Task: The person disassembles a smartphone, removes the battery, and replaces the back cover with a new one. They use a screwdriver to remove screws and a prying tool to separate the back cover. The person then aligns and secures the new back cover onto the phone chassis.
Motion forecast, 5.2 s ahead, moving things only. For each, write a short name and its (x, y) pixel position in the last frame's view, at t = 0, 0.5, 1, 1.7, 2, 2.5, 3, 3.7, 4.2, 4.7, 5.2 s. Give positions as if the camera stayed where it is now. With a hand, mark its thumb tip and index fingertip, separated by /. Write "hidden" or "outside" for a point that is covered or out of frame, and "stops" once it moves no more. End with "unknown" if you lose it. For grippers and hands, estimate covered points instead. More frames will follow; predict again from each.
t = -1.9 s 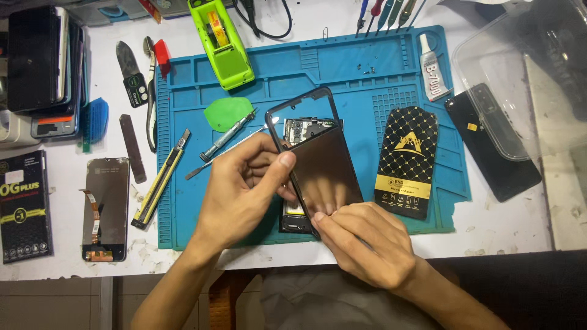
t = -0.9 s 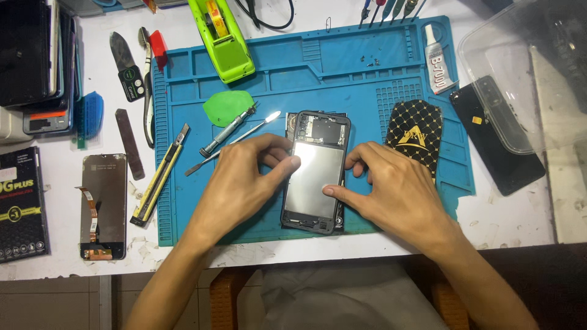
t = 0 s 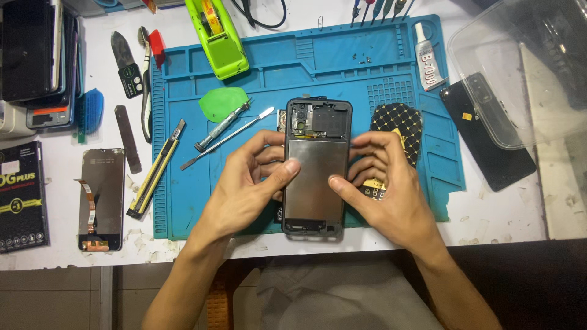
black phone back frame with shiny plate: (316, 168) (326, 179) (345, 176) (338, 182) (336, 184) (331, 191) (330, 197) (328, 203) (325, 205) (324, 207) (323, 211)
dark blue smartphone with OG Plus screen film: (314, 166) (323, 177) (341, 174) (340, 180) (338, 181) (333, 186) (332, 193) (330, 197) (327, 199) (325, 201) (323, 205)
left hand: (296, 168)/(291, 154) (293, 185)/(291, 158) (302, 205)/(298, 200) (231, 104)/(225, 108) (234, 108)/(236, 108) (306, 170)/(297, 163) (310, 171)/(299, 150) (325, 183)/(315, 179) (299, 159)/(306, 171) (298, 158)/(302, 178) (293, 157)/(296, 186)
right hand: (333, 186)/(355, 149) (341, 189)/(333, 168) (352, 197)/(352, 172) (350, 190)/(334, 156) (358, 191)/(348, 167) (357, 194)/(336, 170) (354, 203)/(336, 172) (353, 206)/(327, 179) (347, 206)/(328, 173) (346, 206)/(332, 172) (343, 210)/(324, 177)

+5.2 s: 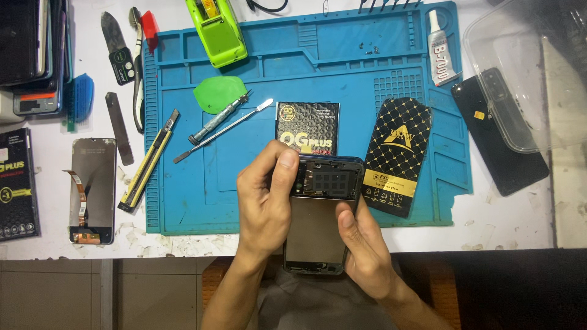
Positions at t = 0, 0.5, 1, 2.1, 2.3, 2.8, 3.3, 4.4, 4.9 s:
black phone back frame with shiny plate: (321, 214) (320, 217) (320, 222) (317, 218) (318, 220) (349, 207) (370, 209) hidden hidden
dark blue smartphone with OG Plus screen film: (321, 213) (320, 216) (320, 220) (317, 218) (318, 220) (347, 207) (366, 207) (387, 236) (390, 230)
left hand: (290, 156)/(293, 187) (295, 180)/(306, 184) (316, 209)/(313, 206) (278, 173)/(285, 195) (281, 172)/(282, 200) (320, 206)/(316, 204) (356, 236)/(344, 210) (377, 266)/(367, 248) (371, 254)/(367, 246)
right hand: (343, 213)/(324, 176) (339, 222)/(318, 185) (339, 233)/(317, 197) (338, 215)/(318, 178) (339, 216)/(316, 183) (375, 207)/(354, 191) (388, 210)/(360, 210) (438, 255)/(433, 224) (453, 235)/(440, 210)

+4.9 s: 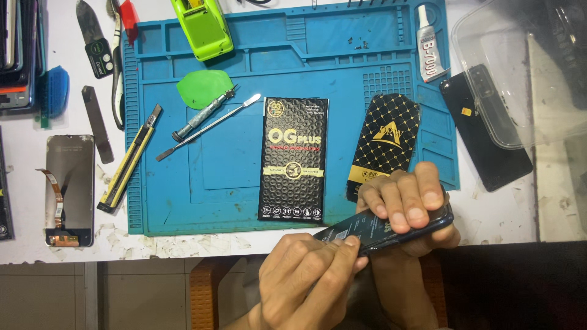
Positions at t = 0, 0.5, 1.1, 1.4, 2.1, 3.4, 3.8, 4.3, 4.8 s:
dark blue smartphone with OG Plus screen film: (381, 230) (396, 222) (410, 218) (413, 211) (413, 209) (318, 244) (268, 185) (267, 164) (279, 116)
left hand: (362, 255)/(357, 247) (356, 252)/(350, 242) (345, 257)/(341, 237) (342, 262)/(338, 244) (349, 263)/(340, 254) (264, 249)/(269, 237) (241, 190)/(242, 178) (258, 169)/(255, 163) (266, 119)/(268, 111)
right hand: (443, 234)/(430, 208) (470, 217)/(455, 196) (503, 213)/(484, 189) (510, 194)/(489, 175) (508, 185)/(483, 168) (352, 289)/(289, 207) (284, 194)/(286, 186) (284, 168)/(279, 159) (310, 120)/(317, 114)

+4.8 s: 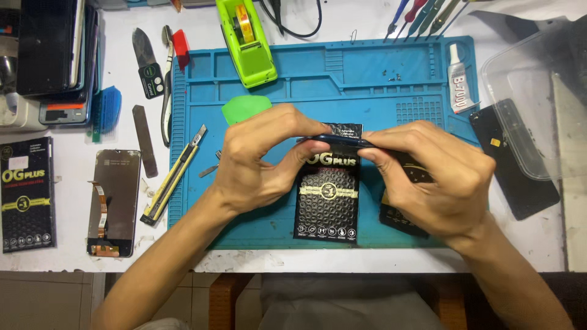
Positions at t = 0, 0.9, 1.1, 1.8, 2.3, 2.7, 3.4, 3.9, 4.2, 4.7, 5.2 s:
dark blue smartphone with OG Plus screen film: (336, 143) (357, 160) (362, 167) (381, 156) (379, 154) (400, 154) (415, 132) (449, 113) (442, 110) (425, 79) (399, 80)
left hand: (326, 146)/(327, 138) (328, 153)/(330, 128) (337, 140)/(342, 128) (360, 167)/(362, 157) (353, 177)/(356, 173) (358, 186)/(349, 164) (349, 171)/(343, 133) (342, 160)/(343, 134) (340, 146)/(343, 132) (322, 127)/(329, 134) (328, 132)/(324, 99)
right hand: (362, 147)/(370, 143) (382, 142)/(379, 134) (396, 130)/(386, 128) (370, 153)/(377, 135) (363, 175)/(381, 152) (414, 167)/(433, 140) (462, 127)/(476, 105) (509, 95)/(532, 68) (502, 92)/(507, 71) (386, 140)/(428, 35) (392, 122)/(369, 68)

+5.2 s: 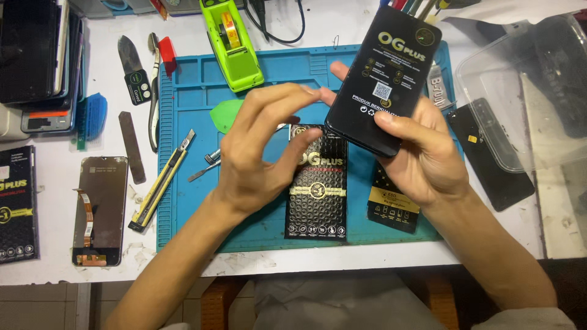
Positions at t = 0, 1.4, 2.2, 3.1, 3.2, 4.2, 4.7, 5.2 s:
dark blue smartphone with OG Plus screen film: (383, 81) (371, 109) (396, 100) (396, 103) (391, 104) (404, 103) (379, 107) (364, 114)
left hand: (319, 131)/(314, 99) (358, 174)/(361, 160) (348, 178)/(345, 165) (346, 176)/(344, 159) (344, 177)/(341, 160) (344, 171)/(341, 157) (347, 174)/(338, 150) (338, 166)/(332, 157)
right hand: (379, 119)/(355, 70) (389, 149)/(350, 115) (380, 160)/(388, 87) (378, 156)/(378, 96) (374, 155)/(370, 95) (368, 159)/(398, 97) (381, 139)/(356, 102) (371, 142)/(340, 115)

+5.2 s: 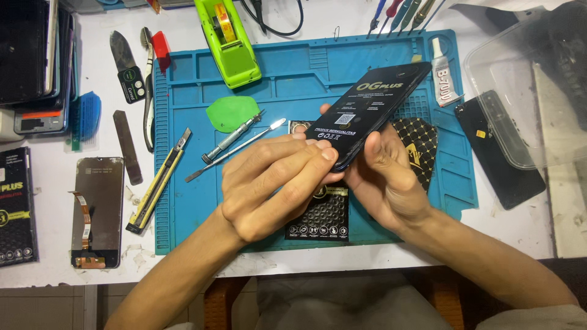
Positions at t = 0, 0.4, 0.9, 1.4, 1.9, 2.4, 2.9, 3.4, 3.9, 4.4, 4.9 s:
dark blue smartphone with OG Plus screen film: (365, 112) (320, 115) (308, 153) (332, 211) (330, 211) (335, 203) (334, 194) (345, 187) (354, 179) (321, 170) (314, 174)
left hand: (337, 168)/(331, 160) (246, 141)/(234, 126) (296, 164)/(295, 140) (332, 228)/(329, 207) (327, 231)/(330, 208) (330, 237)/(327, 204) (327, 241)/(330, 196) (324, 217)/(327, 196) (342, 244)/(336, 183) (281, 166)/(293, 149) (326, 190)/(320, 171)
right hand: (373, 142)/(341, 112) (324, 169)/(320, 182) (315, 163)/(319, 139) (346, 227)/(347, 204) (343, 228)/(349, 209) (373, 220)/(370, 198) (379, 221)/(383, 202) (397, 216)/(399, 196) (400, 205)/(400, 182) (327, 185)/(332, 164) (328, 182)/(337, 175)

